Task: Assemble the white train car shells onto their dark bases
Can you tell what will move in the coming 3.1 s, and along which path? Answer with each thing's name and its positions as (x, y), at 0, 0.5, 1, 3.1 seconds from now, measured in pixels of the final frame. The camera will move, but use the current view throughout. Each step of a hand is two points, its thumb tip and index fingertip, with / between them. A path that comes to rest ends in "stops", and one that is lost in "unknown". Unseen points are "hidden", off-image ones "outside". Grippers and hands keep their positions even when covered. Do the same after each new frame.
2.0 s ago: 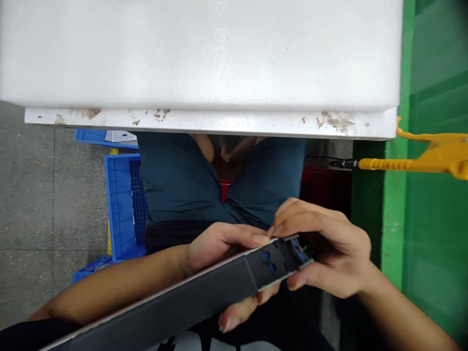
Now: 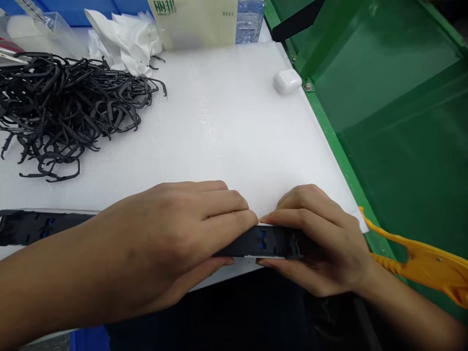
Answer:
right hand: (262, 257)/(264, 226) (260, 257)/(264, 223) (260, 257)/(264, 223) (254, 282)/(257, 221)

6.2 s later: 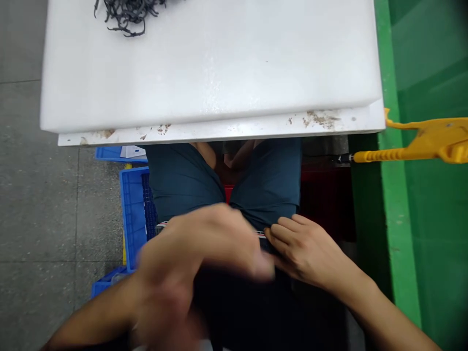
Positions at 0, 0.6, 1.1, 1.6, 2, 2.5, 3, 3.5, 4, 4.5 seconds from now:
white train car with red stripe and dark base: (219, 239) (230, 242) (242, 257) (236, 269) (235, 263) (218, 267) (220, 250) (212, 249) (212, 254) (216, 257)
left hand: (231, 280)/(258, 264) (277, 279)/(260, 255) (284, 291)/(269, 267) (271, 305)/(265, 278) (270, 293)/(263, 264) (258, 260)/(239, 261) (235, 267)/(232, 249) (211, 257)/(215, 250) (238, 249)/(246, 254) unknown
right hand: (268, 249)/(274, 246) (276, 259)/(275, 251) (283, 275)/(278, 261) (278, 288)/(271, 264) (279, 311)/(265, 234) (275, 269)/(260, 242) (281, 252)/(267, 235) (271, 257)/(265, 245) (266, 260)/(264, 254) (266, 266)/(272, 267)

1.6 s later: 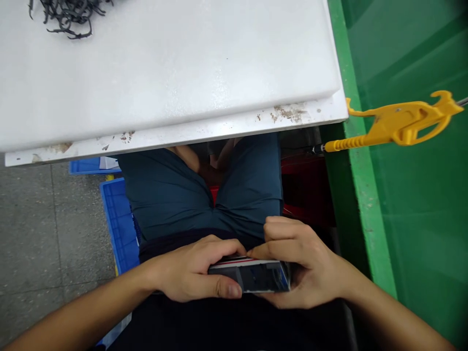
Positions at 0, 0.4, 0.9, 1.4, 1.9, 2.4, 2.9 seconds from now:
white train car with red stripe and dark base: (216, 274) (213, 268) (199, 274) (203, 255) (195, 255) (194, 261) (198, 263)
left hand: (249, 305)/(248, 277) (247, 294)/(243, 264) (240, 261)/(223, 263) (219, 270)/(217, 252) (195, 263)/(201, 255) (219, 252)/(229, 255) unknown
right hand: (257, 287)/(249, 264) (260, 309)/(240, 234) (257, 266)/(240, 242) (263, 248)/(249, 233) (254, 255)/(249, 243) (249, 258)/(247, 253) (249, 265)/(254, 264)

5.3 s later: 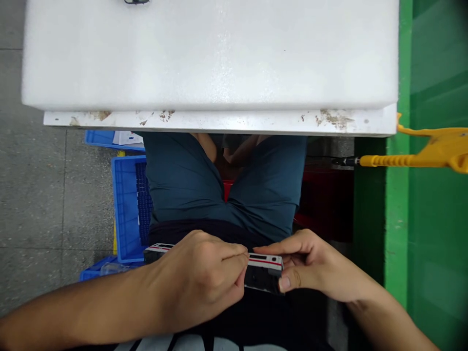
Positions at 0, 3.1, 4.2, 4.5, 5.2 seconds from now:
white train car with red stripe and dark base: (214, 265) (221, 218) (199, 214) (195, 216) (197, 218)

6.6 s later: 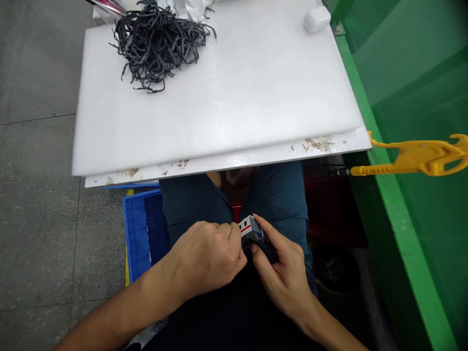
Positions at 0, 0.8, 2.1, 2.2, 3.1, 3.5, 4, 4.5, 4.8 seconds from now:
white train car with red stripe and dark base: (219, 253) (219, 253) (218, 254) (218, 254) (216, 256) (213, 257) (212, 259) (213, 264) (213, 265)
left hand: (238, 240)/(234, 246) (236, 237)/(232, 246) (238, 239)/(237, 240) (238, 239)/(238, 237) (238, 238)/(240, 233) (241, 240)/(244, 234) (247, 243)/(249, 238) (249, 262)/(254, 244) (248, 266)/(257, 246)
right hand: (257, 243)/(252, 215) (251, 240)/(247, 216) (251, 240)/(258, 235) (251, 239)/(260, 234) (254, 246)/(260, 249) (260, 247)/(260, 251) (261, 257)/(264, 261) (263, 267)/(266, 272) (265, 270)/(266, 276)

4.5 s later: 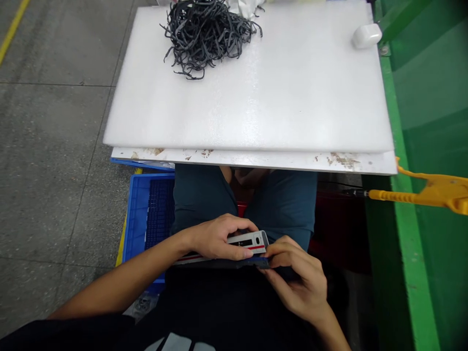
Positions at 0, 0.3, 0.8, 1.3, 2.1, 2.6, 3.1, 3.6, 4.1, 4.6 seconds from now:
white train car with red stripe and dark base: (218, 253) (218, 255) (215, 261) (214, 263) (216, 264) (211, 267) (205, 281) (203, 281) (203, 291) (205, 291)
left hand: (254, 259)/(260, 243) (253, 262)/(262, 246) (256, 248)/(260, 247) (256, 265)/(260, 251) (254, 263)/(258, 254) (253, 259)/(258, 254) (253, 266)/(256, 262) (254, 239)/(259, 248) (253, 235)/(259, 250) (257, 246)/(261, 258)
right hand: (266, 267)/(271, 271) (267, 270)/(270, 275) (268, 265)/(273, 271) (266, 268)/(271, 274) (261, 264)/(268, 263) (258, 260)/(265, 260) (254, 264)/(254, 239) (256, 241)/(252, 227) (254, 242)/(253, 228) (256, 254)/(255, 232)

